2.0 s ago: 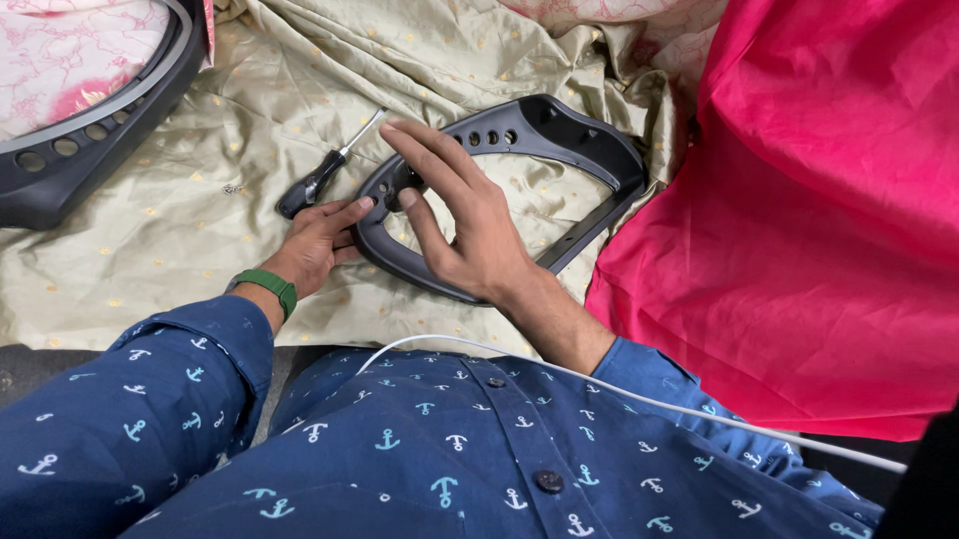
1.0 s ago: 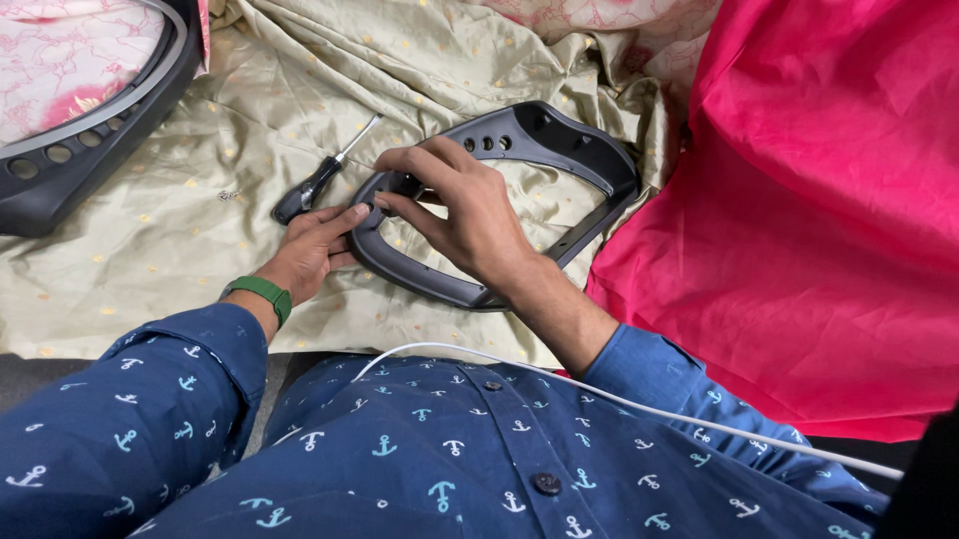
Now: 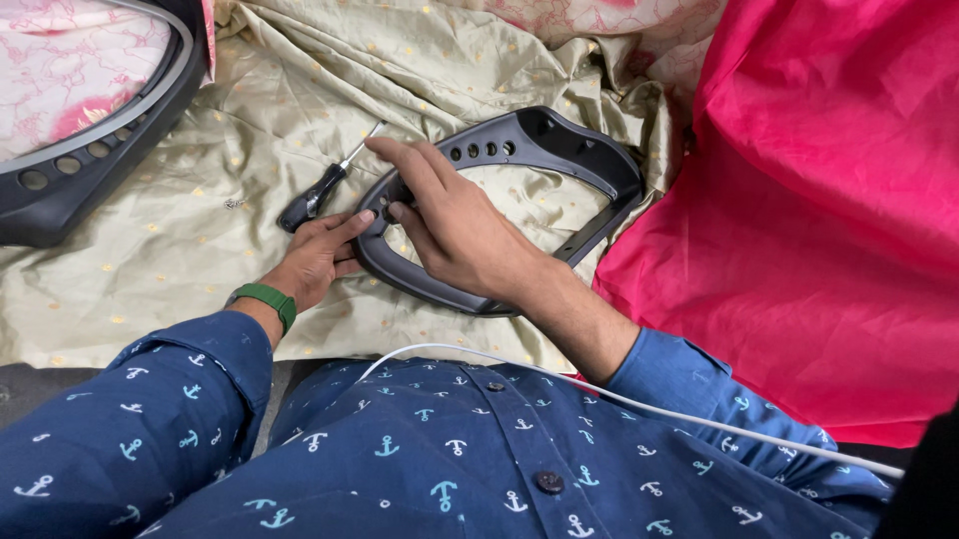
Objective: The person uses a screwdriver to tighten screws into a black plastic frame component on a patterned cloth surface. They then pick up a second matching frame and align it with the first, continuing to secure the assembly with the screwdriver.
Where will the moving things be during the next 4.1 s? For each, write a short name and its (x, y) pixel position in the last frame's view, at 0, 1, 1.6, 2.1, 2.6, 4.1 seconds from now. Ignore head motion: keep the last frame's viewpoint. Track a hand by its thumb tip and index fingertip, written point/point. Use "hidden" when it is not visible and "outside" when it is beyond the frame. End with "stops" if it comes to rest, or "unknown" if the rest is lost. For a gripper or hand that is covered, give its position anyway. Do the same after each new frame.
black-handled screwdriver: (399, 207) (420, 199) (432, 199) (431, 197) (423, 212) (433, 211)
left hand: (366, 215)/(376, 220) (376, 232)/(376, 218) (399, 241)/(395, 224) (402, 238)/(398, 239) stops
right hand: (400, 210)/(374, 139) (415, 214)/(411, 176) (433, 209)/(426, 175) (430, 209)/(429, 180) (432, 217)/(426, 193) (414, 192)/(470, 211)

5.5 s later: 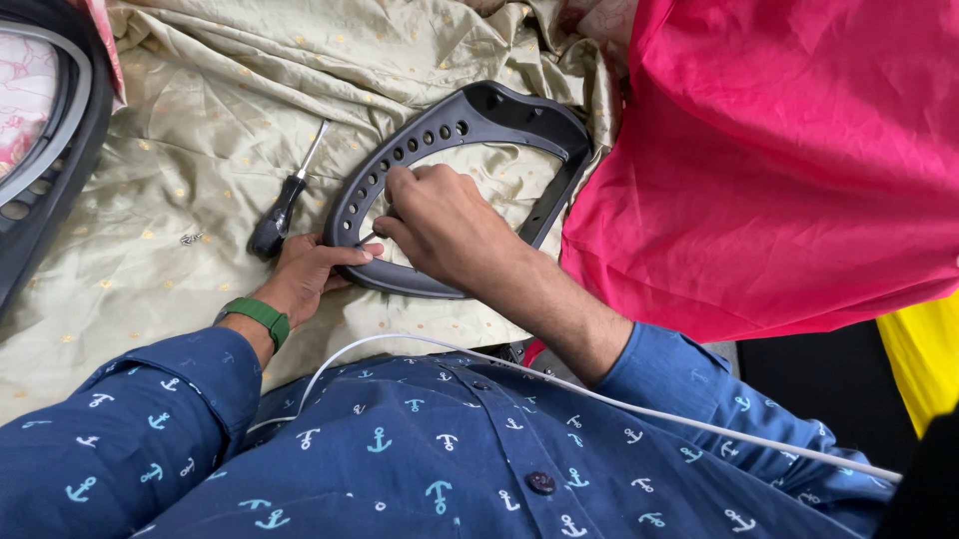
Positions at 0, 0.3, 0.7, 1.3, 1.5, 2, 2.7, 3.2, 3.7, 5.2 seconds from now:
black-handled screwdriver: (385, 226) (384, 226) (381, 218) (375, 230) (374, 225) (367, 227) (366, 232) (369, 230) (377, 215) (377, 184)
left hand: (362, 255)/(367, 247) (361, 255)/(368, 248) (359, 253)/(366, 246) (359, 252)/(362, 245) (359, 250)/(365, 245) (358, 247)/(363, 242) (354, 251)/(358, 244) (356, 254)/(359, 246) (366, 249)/(356, 243) (358, 229)/(347, 213)
right hand: (379, 225)/(406, 204) (375, 210)/(412, 184) (386, 219)/(374, 188) (371, 201)/(411, 209) (389, 225)/(378, 170) (371, 231)/(375, 210) (378, 245)/(380, 218) (363, 227)/(391, 196) (390, 219)/(378, 180) (378, 199)/(369, 162)

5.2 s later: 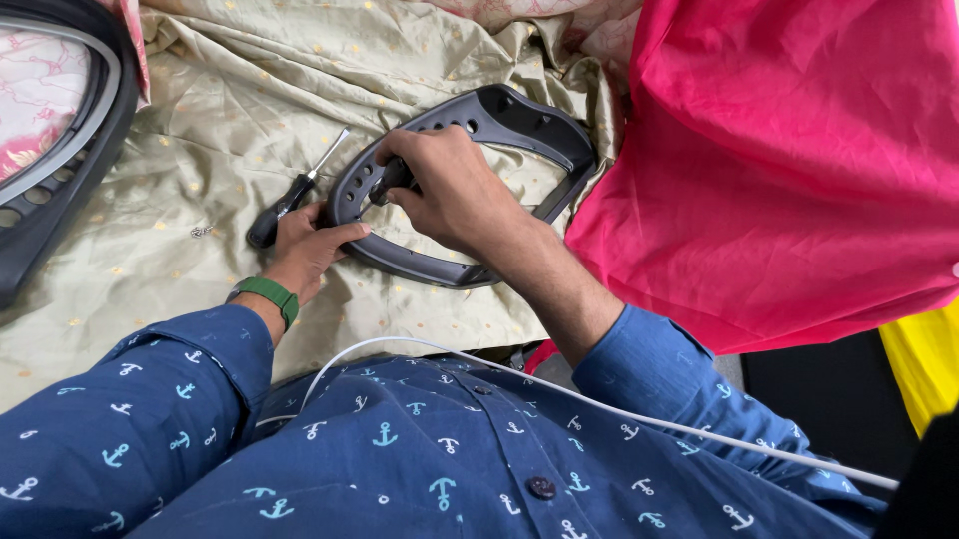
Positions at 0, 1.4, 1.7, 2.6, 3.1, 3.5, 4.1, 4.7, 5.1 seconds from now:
black plastic armrest frame with holes: (462, 184) (464, 186) (463, 186) (461, 190) (456, 176) (457, 176) (471, 175) (473, 148) (465, 157)
black-handled screwdriver: (388, 181) (400, 190) (389, 184) (439, 178) (529, 179) (566, 258) (572, 259) (534, 272) (514, 285)
left hand: (366, 228)/(355, 213) (368, 229)/(357, 214) (368, 230)/(358, 216) (365, 232)/(355, 216) (374, 234)/(358, 229) (373, 231)/(366, 231) (359, 190)/(359, 199) (409, 185)/(404, 195) (397, 185)/(396, 195)
right hand: (389, 196)/(381, 160) (397, 171)/(424, 136) (410, 191)/(382, 153) (458, 182)/(470, 145) (602, 154)/(570, 170) (579, 184)/(569, 212) (570, 202)/(566, 215) (555, 222)/(552, 232) (540, 239)/(534, 246)

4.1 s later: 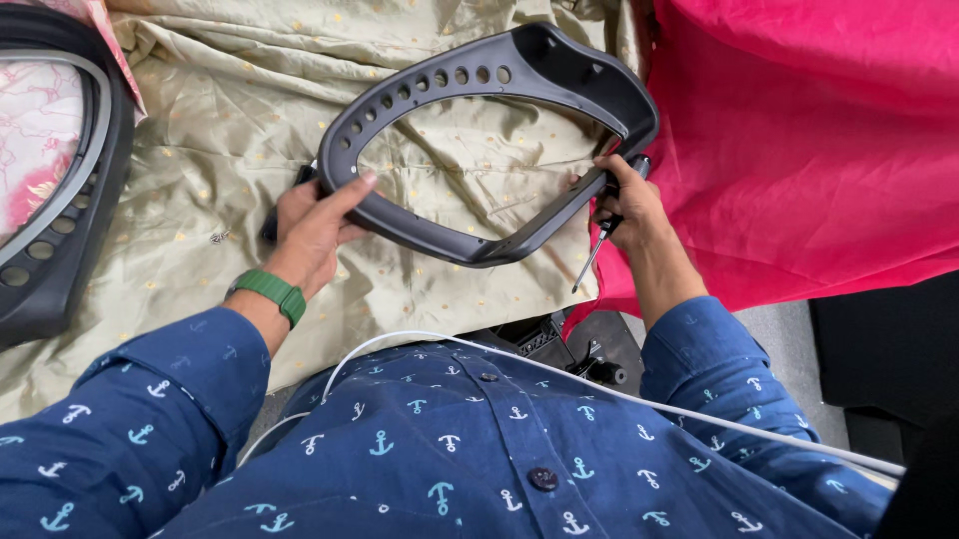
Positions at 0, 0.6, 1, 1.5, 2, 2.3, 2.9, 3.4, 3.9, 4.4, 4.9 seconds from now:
black plastic armrest frame with holes: (489, 142) (489, 111) (482, 122) (484, 135) (487, 140) (486, 138) (488, 151) stops
black-handled screwdriver: (608, 222) (568, 240) (547, 255) (540, 267) (556, 251) (548, 233) (526, 176) (519, 182) (515, 187) stops
left hand: (365, 179)/(369, 188) (419, 165)/(417, 175) (408, 166)/(410, 177) (410, 166)/(408, 176) (412, 173)/(410, 184) (408, 181)/(401, 193) (401, 211)/(399, 217) (230, 214)/(226, 208) (234, 240)/(228, 234) (247, 236)/(222, 233) (246, 227)/(220, 231)
right hand: (601, 158)/(597, 173) (586, 182)/(583, 194) (572, 202)/(565, 211) (559, 214)/(563, 229) (570, 227)/(571, 231) (592, 214)/(569, 217) (564, 163)/(546, 185) (562, 167)/(539, 189) (557, 172)/(534, 192) stops

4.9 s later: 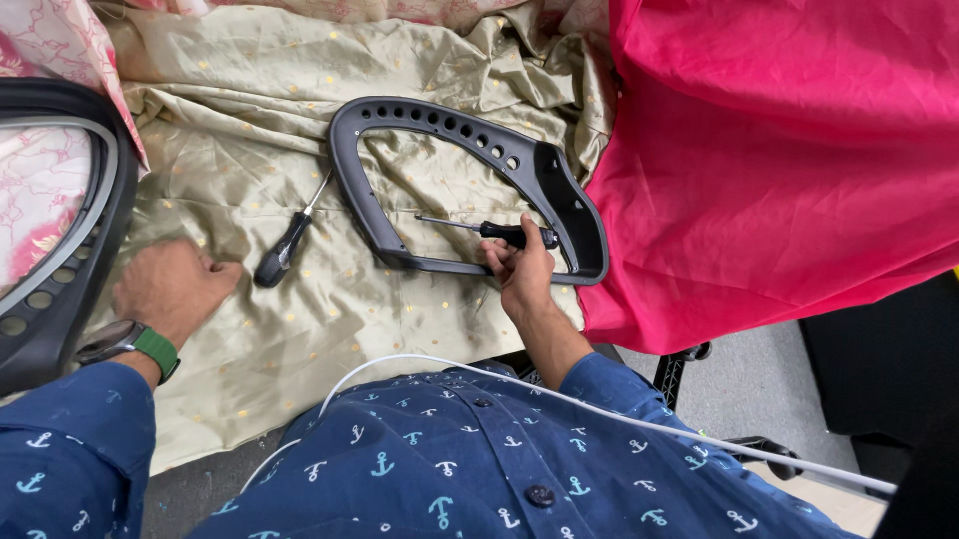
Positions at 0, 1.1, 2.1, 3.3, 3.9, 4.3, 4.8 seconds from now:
black-handled screwdriver: (491, 231) (463, 205) (440, 225) (434, 228) (442, 210) (455, 200) (445, 223)
left hand: (233, 271)/(207, 275) (381, 224)/(383, 218) (401, 240)/(412, 235) (355, 208)/(328, 207) (361, 176)/(340, 176) (377, 210)/(373, 207) (381, 220)/(380, 221)
right hand: (529, 217)/(505, 235) (426, 202)/(434, 210) (415, 244)/(428, 233) (419, 243)/(429, 232) (431, 224)/(431, 214) (443, 213)/(442, 205) (434, 241)/(435, 233)

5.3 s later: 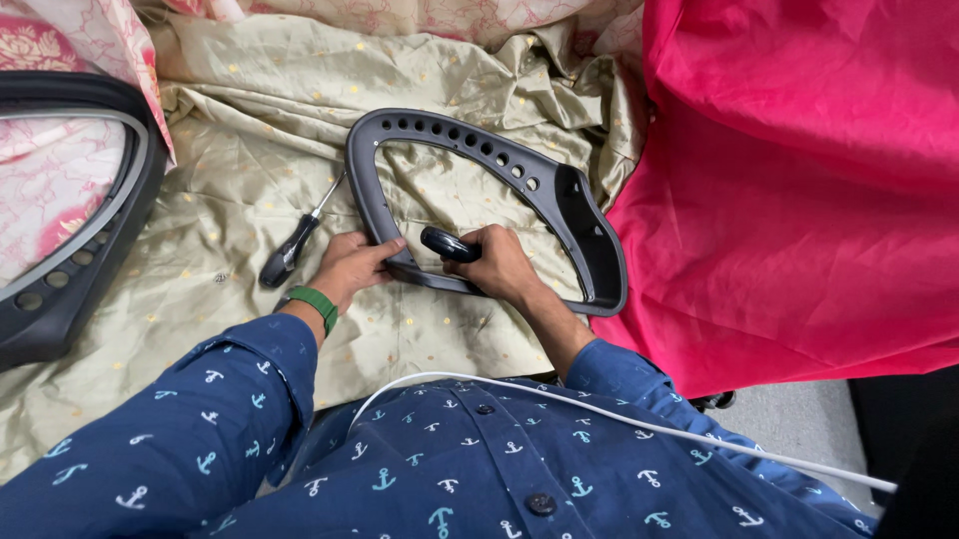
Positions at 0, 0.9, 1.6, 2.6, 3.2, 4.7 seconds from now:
black-handled screwdriver: (462, 250) (450, 253) (448, 251) (446, 245) (462, 247) (446, 233)
left hand: (401, 244)/(400, 246) (405, 258)/(402, 250) (407, 259)/(402, 251) (405, 259)/(401, 253) (403, 257)/(400, 251) (414, 268)/(407, 260)

